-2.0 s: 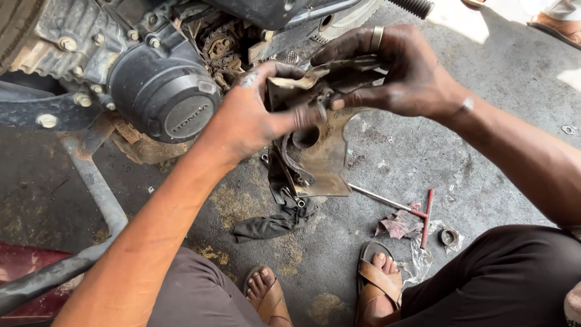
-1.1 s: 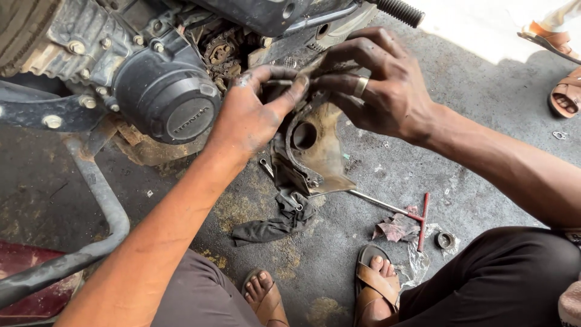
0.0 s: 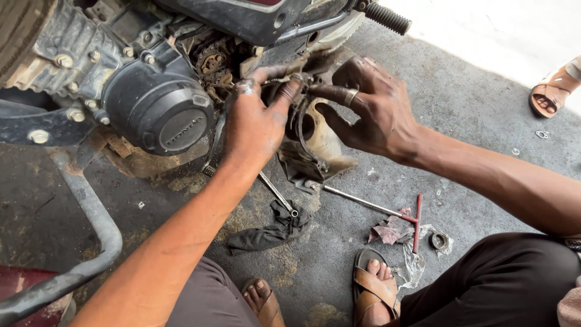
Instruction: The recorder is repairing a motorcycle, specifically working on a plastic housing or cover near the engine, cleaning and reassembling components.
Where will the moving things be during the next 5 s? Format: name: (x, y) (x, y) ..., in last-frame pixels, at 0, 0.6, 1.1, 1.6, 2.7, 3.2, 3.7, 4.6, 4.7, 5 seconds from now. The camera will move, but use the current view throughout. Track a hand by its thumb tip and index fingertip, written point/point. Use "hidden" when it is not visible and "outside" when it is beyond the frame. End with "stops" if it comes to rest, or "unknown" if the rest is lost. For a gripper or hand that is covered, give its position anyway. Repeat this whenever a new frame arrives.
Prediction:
dirty plastic sprocket cover: (311, 123) (313, 110) (318, 107) (326, 105) (325, 97) (342, 57) outside (385, 165) (369, 163) (357, 191)
curved metal chain guide: (300, 132) (299, 124) (305, 125) (306, 124) (304, 134) (309, 123) (326, 126) (323, 186) (313, 184) (300, 192)
left hand: (296, 85)/(291, 76) (296, 77)/(288, 66) (307, 84)/(299, 69) (304, 78)/(296, 74) (316, 81)/(310, 77) (323, 88)/(312, 65) (340, 89)/(331, 63) (324, 165)/(317, 165) (313, 167)/(309, 167) (294, 203)/(265, 205)
right hand: (326, 110)/(312, 94) (330, 96)/(331, 90) (319, 86)/(329, 89) (324, 94)/(321, 79) (330, 91)/(322, 80) (335, 90)/outside (352, 90)/(378, 45) (368, 117)/(381, 81) (366, 121)/(377, 85) (357, 126)/(367, 90)

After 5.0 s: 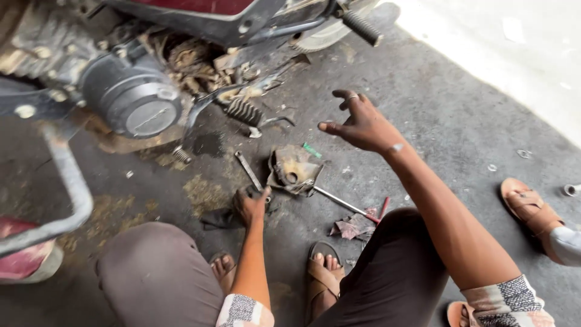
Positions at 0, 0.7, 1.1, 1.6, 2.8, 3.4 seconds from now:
dark cloth rag: (225, 218) (273, 173) (311, 134) (295, 146) (241, 140) (239, 134)
left hand: (273, 189)/(247, 187) (252, 150)/(269, 149) (232, 142)/(282, 122) (242, 112)/(259, 104) (226, 105)/(251, 111) (224, 114)/(248, 114)
right hand: (318, 128)/(337, 93) (258, 152)/(251, 126) (319, 79)/(302, 75) (243, 153)/(254, 96) (262, 169)/(250, 146) (258, 173)/(237, 147)

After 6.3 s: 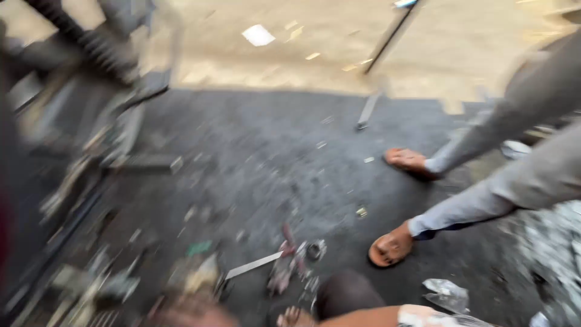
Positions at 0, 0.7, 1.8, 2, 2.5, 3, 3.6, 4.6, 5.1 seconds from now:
left hand: (143, 326)/(155, 310) (194, 324)/(214, 304) unknown
right hand: (215, 254)/(200, 234) (275, 278)/(195, 318) unknown

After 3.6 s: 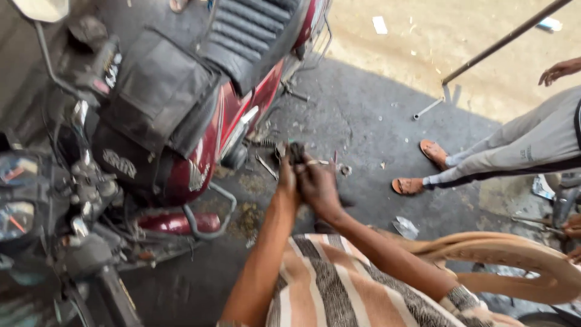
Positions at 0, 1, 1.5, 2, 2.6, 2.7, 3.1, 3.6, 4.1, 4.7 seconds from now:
dark cloth rag: (297, 156) (295, 165) (185, 260) (225, 206) (275, 188) (274, 196) stops
left hand: (288, 149)/(312, 153) (276, 168)/(292, 165) (188, 242)/(187, 253) (228, 202)/(222, 207) (296, 185)/(287, 174) (292, 179)/(282, 172) (283, 167)/(278, 168) (279, 163)/(275, 160) stops
right hand: (303, 167)/(300, 162) (306, 188)/(286, 163) (339, 165)/(338, 161) (302, 167)/(303, 165) (288, 167)/(290, 164) (288, 168)/(290, 165) (288, 167)/(289, 167) (286, 163)/(287, 161) stops

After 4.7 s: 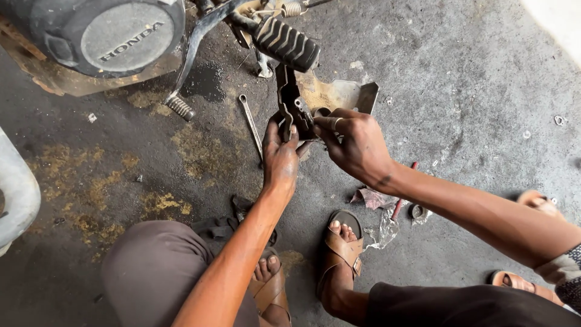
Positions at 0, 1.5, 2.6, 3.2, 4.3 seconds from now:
dirty plastic sprocket cover: (320, 102) (312, 129) (300, 133) (299, 136) (282, 149)
curved metal chain guide: (309, 121) (304, 152) (285, 155) (284, 158) (264, 169)
left hand: (294, 128)/(287, 113) (304, 138)/(291, 119) (287, 127)/(280, 116) (283, 128)/(280, 114) (261, 141)/(254, 119)
right hand: (317, 126)/(313, 120) (319, 123)/(314, 124) (325, 162)/(323, 159) (322, 165)/(320, 162) (321, 185)/(332, 101)

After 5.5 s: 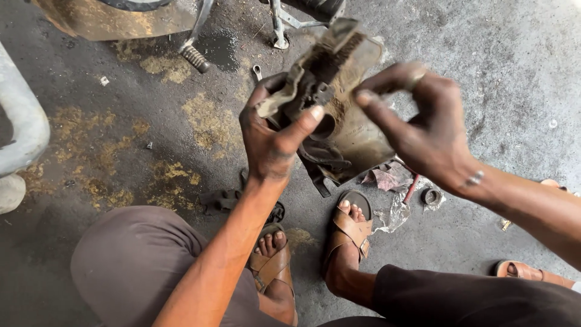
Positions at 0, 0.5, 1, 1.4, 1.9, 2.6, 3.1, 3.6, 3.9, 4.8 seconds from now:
dirty plastic sprocket cover: (331, 109) (345, 105) (344, 106) (345, 115) (342, 118) (346, 132) (347, 134) (346, 126) (331, 109) (311, 97)
curved metal chain guide: (306, 148) (322, 146) (322, 146) (316, 155) (312, 152) (314, 162) (325, 168) (321, 156) (320, 137) (391, 72)
left hand: (313, 113)/(298, 84) (335, 118)/(323, 86) (335, 119)/(322, 87) (329, 118)/(318, 91) (323, 116)/(315, 91) (335, 129)/(323, 105) (344, 138)/(329, 106) (332, 118)/(317, 102) (318, 101)/(312, 95) (274, 83)/(276, 80)
right hand: (358, 107)/(365, 87) (355, 105)/(352, 108) (355, 105)/(352, 111) (350, 106)/(345, 113) (344, 111)/(391, 49) (354, 126)/(364, 87) (376, 141)/(402, 69) (359, 113)/(392, 62) (337, 141)/(340, 129) (409, 73)/(384, 80)

